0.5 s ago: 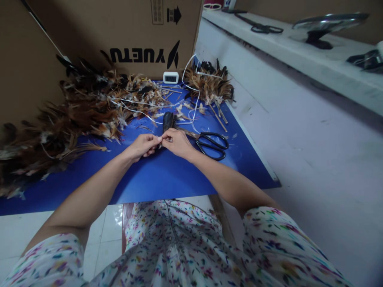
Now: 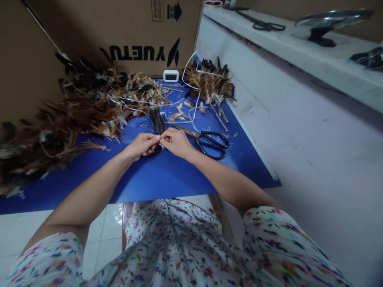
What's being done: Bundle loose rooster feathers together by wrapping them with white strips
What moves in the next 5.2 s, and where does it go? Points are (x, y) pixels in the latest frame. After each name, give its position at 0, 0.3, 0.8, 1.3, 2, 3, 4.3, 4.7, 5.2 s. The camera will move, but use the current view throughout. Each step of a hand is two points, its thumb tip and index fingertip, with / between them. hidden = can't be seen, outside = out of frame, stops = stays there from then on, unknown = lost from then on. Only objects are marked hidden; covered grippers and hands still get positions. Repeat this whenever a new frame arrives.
small bunch of dark rooster feathers: (158, 125) (160, 125) (159, 123) (156, 126) (157, 125) (159, 129) (157, 134) (160, 137) (159, 137)
left hand: (164, 136)/(157, 145) (164, 136)/(155, 145) (163, 137)/(156, 146) (161, 138)/(157, 142) (162, 137)/(157, 143) (160, 140)/(156, 141) (149, 133)/(153, 130) (151, 133)/(154, 131) (152, 132)/(152, 131)
right hand: (162, 140)/(161, 142) (161, 141)/(161, 143) (161, 139)/(160, 140) (162, 136)/(159, 138) (162, 138)/(158, 141) (168, 137)/(155, 130) (160, 128)/(157, 131) (158, 131)/(156, 132) (160, 131)/(157, 133)

